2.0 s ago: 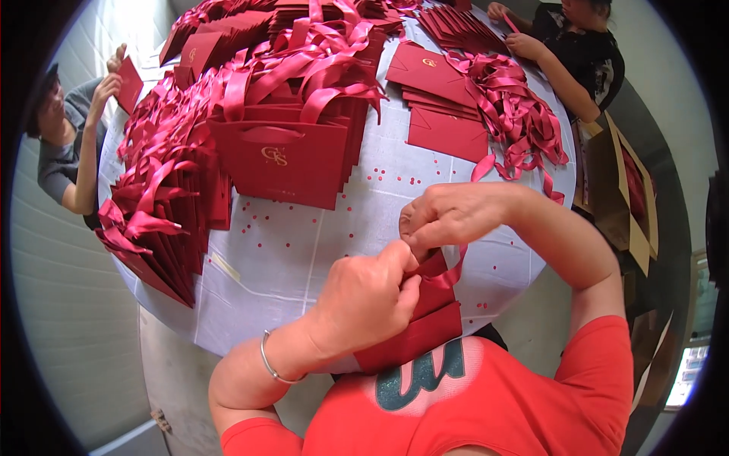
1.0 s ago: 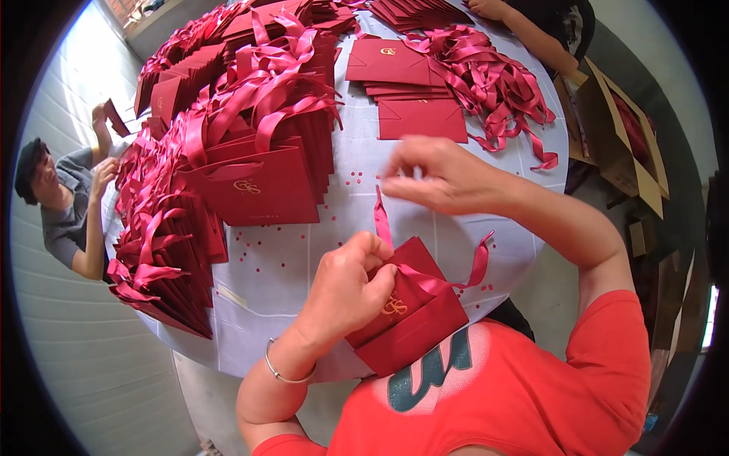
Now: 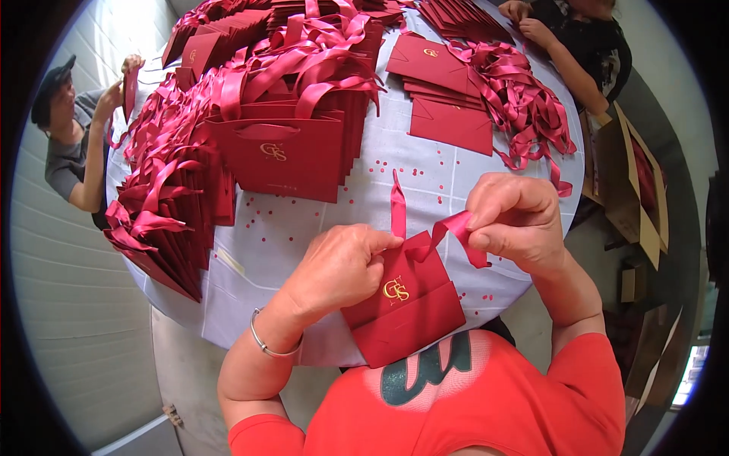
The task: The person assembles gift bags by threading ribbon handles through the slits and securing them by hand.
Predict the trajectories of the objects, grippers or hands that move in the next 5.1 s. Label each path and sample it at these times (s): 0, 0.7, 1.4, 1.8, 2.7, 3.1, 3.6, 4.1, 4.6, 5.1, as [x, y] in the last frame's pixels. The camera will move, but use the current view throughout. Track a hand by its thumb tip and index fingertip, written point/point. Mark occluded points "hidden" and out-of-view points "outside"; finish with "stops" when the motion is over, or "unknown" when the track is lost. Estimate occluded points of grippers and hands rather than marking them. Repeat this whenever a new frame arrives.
red paper gift bag with gold logo: [401, 300] [401, 297] [405, 304] [403, 303] [403, 305] [403, 305] [402, 306] [403, 306] [408, 310] [416, 304]
pink satin ribbon: [447, 228] [435, 223] [407, 239] [401, 242] [406, 256] [406, 253] [406, 254] [404, 235] [401, 214] [437, 302]
left hand: [374, 254]/[392, 239] [354, 259]/[378, 247] [353, 265]/[369, 269] [358, 266]/[368, 270] [355, 266]/[368, 269] [355, 267]/[367, 269] [355, 267]/[367, 271] [358, 267]/[370, 270] [363, 273]/[370, 269] [375, 301]/[380, 287]
right hand: [470, 248]/[468, 223] [456, 192]/[459, 176] [396, 246]/[398, 240] [402, 256]/[394, 250] [396, 282]/[390, 276] [398, 273]/[395, 270] [389, 277]/[384, 271] [381, 277]/[391, 278] [386, 273]/[383, 257] [381, 286]/[360, 273]

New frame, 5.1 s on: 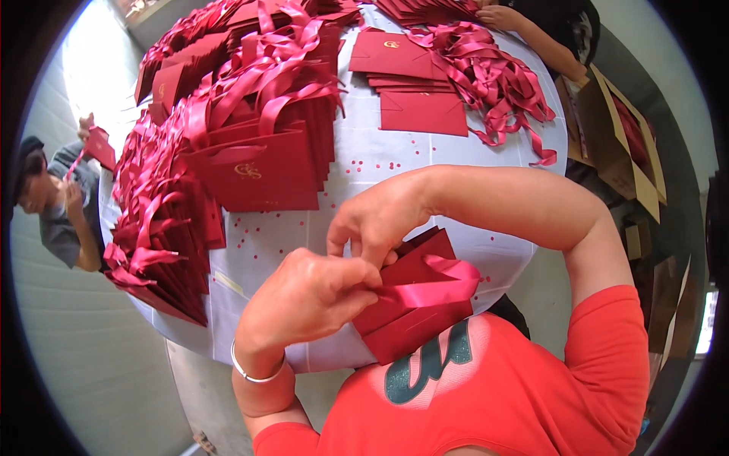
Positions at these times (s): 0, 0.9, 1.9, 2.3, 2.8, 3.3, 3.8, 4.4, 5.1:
red paper gift bag with gold logo: [410, 296] [406, 298] [352, 304] [343, 306] [341, 304] [351, 300] [399, 323] [410, 278] [402, 286]
pink satin ribbon: [431, 292] [386, 267] [374, 245] [369, 246] [377, 240] [384, 230] [477, 323] [394, 195] [381, 195]
pink satin ribbon: hidden hidden hidden hidden hidden hidden hidden [491, 127] [500, 156]
left hand: [368, 300]/[370, 285] [352, 287]/[351, 270] [331, 299]/[330, 288] [351, 299]/[338, 296] [343, 291]/[331, 289] [386, 317]/[338, 269] [363, 347]/[357, 319] [357, 279]/[346, 247] [390, 254]/[385, 239]
right hand: [372, 284]/[351, 274] [404, 214]/[406, 210] [420, 218]/[412, 211] [418, 213]/[416, 205] [428, 204]/[427, 194] [430, 198]/[432, 188] [510, 323]/[497, 311] [500, 118]/[498, 117] [477, 165]/[478, 160]

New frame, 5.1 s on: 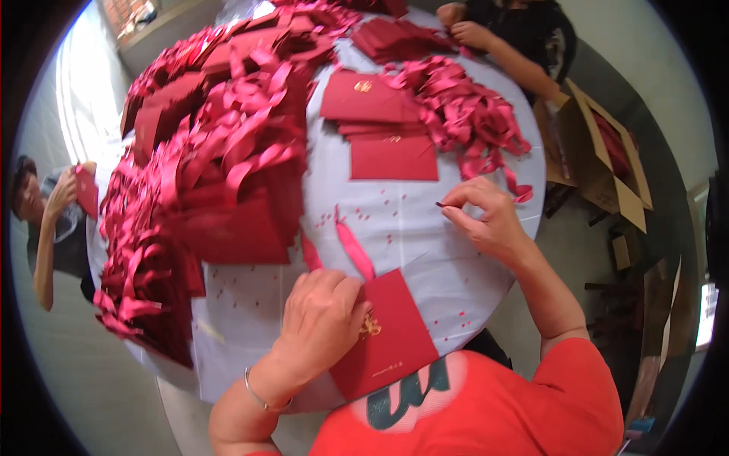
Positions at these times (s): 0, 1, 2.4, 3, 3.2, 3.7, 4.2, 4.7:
red paper gift bag with gold logo: [375, 335] [376, 338] [379, 337] [380, 340] [381, 338] [378, 339] [377, 336] [390, 329]
pink satin ribbon: [351, 249] [350, 250] [343, 253] [340, 253] [342, 253] [339, 250] stops
pink satin ribbon: [473, 199] [473, 239] [431, 298] [409, 294] [411, 293] [410, 295] [401, 290] [399, 274]
left hand: [362, 305]/[356, 292] [364, 292]/[361, 289] [382, 305]/[371, 301] [384, 302]/[369, 297] [384, 300]/[369, 296] [381, 299]/[366, 295] [381, 293]/[377, 277] [387, 286]/[385, 274]
right hand: [449, 211]/[449, 206] [398, 299]/[398, 293] [379, 297]/[399, 295] [356, 238]/[363, 244] [341, 208]/[346, 215] [332, 205]/[339, 210] [410, 292]/[410, 269] [412, 287]/[408, 263]

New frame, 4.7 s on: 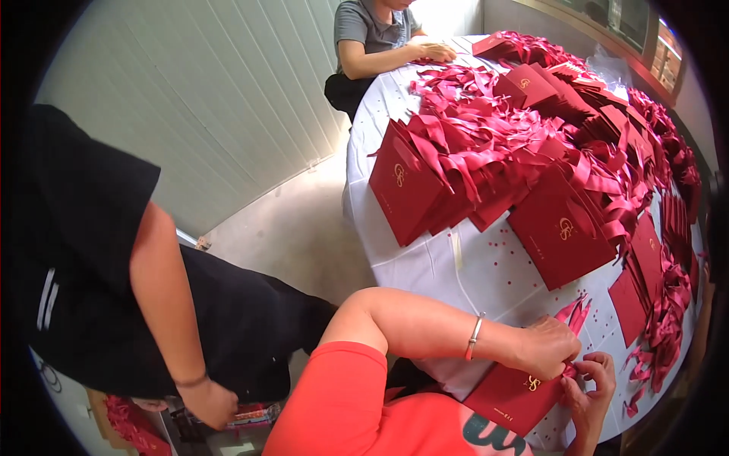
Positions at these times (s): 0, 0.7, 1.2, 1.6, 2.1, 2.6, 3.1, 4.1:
red paper gift bag with gold logo: [522, 388] [522, 383] [523, 384] [521, 386] [523, 384] [530, 381] [534, 376] [528, 380]
pink satin ribbon: [569, 367] [566, 386] [579, 398] [583, 399] [598, 402] [572, 355] [565, 348] [554, 345]
left hand: [558, 365]/[563, 358] [553, 360]/[559, 350] [555, 360]/[559, 351] [554, 359]/[558, 350] [556, 358]/[557, 352] [548, 337]/[553, 335] [539, 321]/[548, 326] [535, 331]/[551, 330]
right hand: [564, 381]/[580, 367] [560, 395]/[573, 382] [578, 423]/[586, 401] [575, 437]/[583, 418] [584, 412]/[595, 401] [574, 355]/[574, 348] [562, 356]/[568, 347] [548, 349]/[556, 343]

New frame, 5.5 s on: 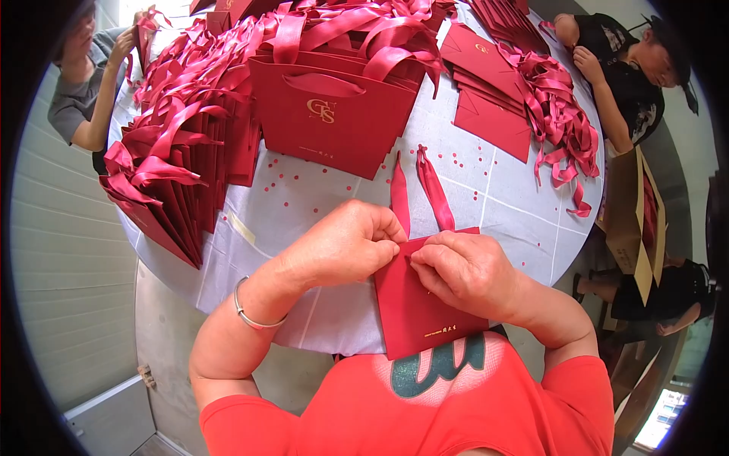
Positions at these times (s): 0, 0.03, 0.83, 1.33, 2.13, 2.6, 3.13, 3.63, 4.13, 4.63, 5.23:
red paper gift bag with gold logo: [431, 294] [430, 294] [430, 299] [432, 296] [431, 294] [424, 291] [429, 293] [316, 124] [309, 138] [297, 146] [318, 145]
pink satin ribbon: [426, 192] [425, 191] [403, 187] [404, 174] [428, 199] [420, 199] [427, 204] hidden hidden hidden hidden
pink satin ribbon: [441, 219] [440, 219] [447, 285] [462, 292] [415, 250] [427, 248] [429, 259] [317, 97] [306, 102] [295, 119] [320, 114]
red paper gift bag with gold logo: [493, 124] [493, 124] [493, 124] [493, 124] [493, 124] [493, 124] [493, 124] [493, 124] [493, 124] [479, 121] [483, 136]
left hand: [392, 249]/[399, 249] [392, 248]/[400, 249] [388, 260]/[391, 244] [405, 281]/[409, 269] [396, 269]/[399, 252] [393, 251]/[369, 234] [400, 237]/[388, 246] [227, 104]/[217, 85] [280, 118]/[253, 100] [286, 139]/[218, 98] [405, 216]/[431, 190]
right hand: [421, 266]/[423, 257] [421, 266]/[422, 257] [419, 226]/[417, 227] [408, 265]/[390, 259] [431, 163]/[427, 150] [472, 230]/[480, 229] [465, 252]/[457, 249] [370, 115]/[380, 76] [346, 152]/[361, 71] [477, 141]/[490, 111] [476, 155]/[492, 121]

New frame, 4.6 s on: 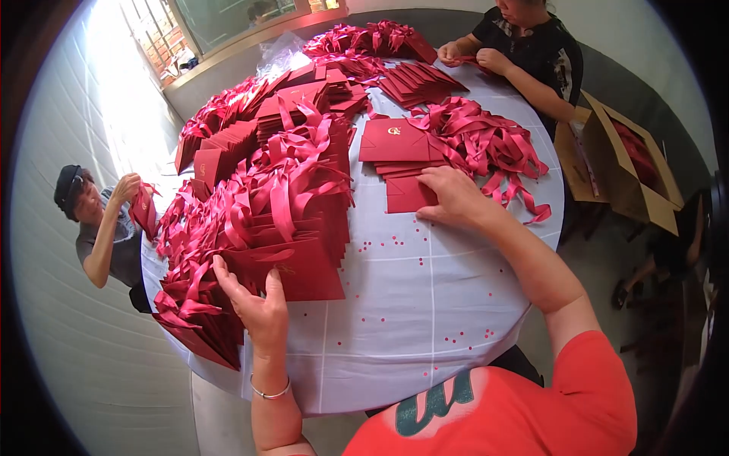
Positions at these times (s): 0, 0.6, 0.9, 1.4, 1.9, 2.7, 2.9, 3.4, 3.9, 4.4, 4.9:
red paper gift bag with gold logo: [415, 194] [418, 207] [445, 210] [418, 282] [410, 289] [423, 330] [420, 330] [421, 330] [414, 328] [415, 324] [398, 333]
pink satin ribbon: hidden hidden hidden hidden hidden hidden [473, 202] [479, 213] [446, 266] [445, 272] [443, 274]
left hand: [272, 270]/[220, 253] [365, 298]/[368, 276] [357, 298]/[363, 278] [370, 266]/[376, 254] [359, 270]/[367, 257] [392, 309]/[385, 300] [386, 311]/[378, 303] [387, 308]/[383, 301] [385, 304]/[386, 302] [394, 306]/[403, 299] [384, 311]/[386, 307]
right hand: [421, 210]/[422, 179] [420, 225]/[421, 190] [432, 199]/[443, 200] [429, 303]/[432, 289] [414, 252]/[403, 235] [432, 232]/[426, 230] [482, 201]/[472, 205] [470, 228]/[468, 225] [400, 252]/[393, 250] [404, 270]/[396, 267] [408, 281]/[411, 275]

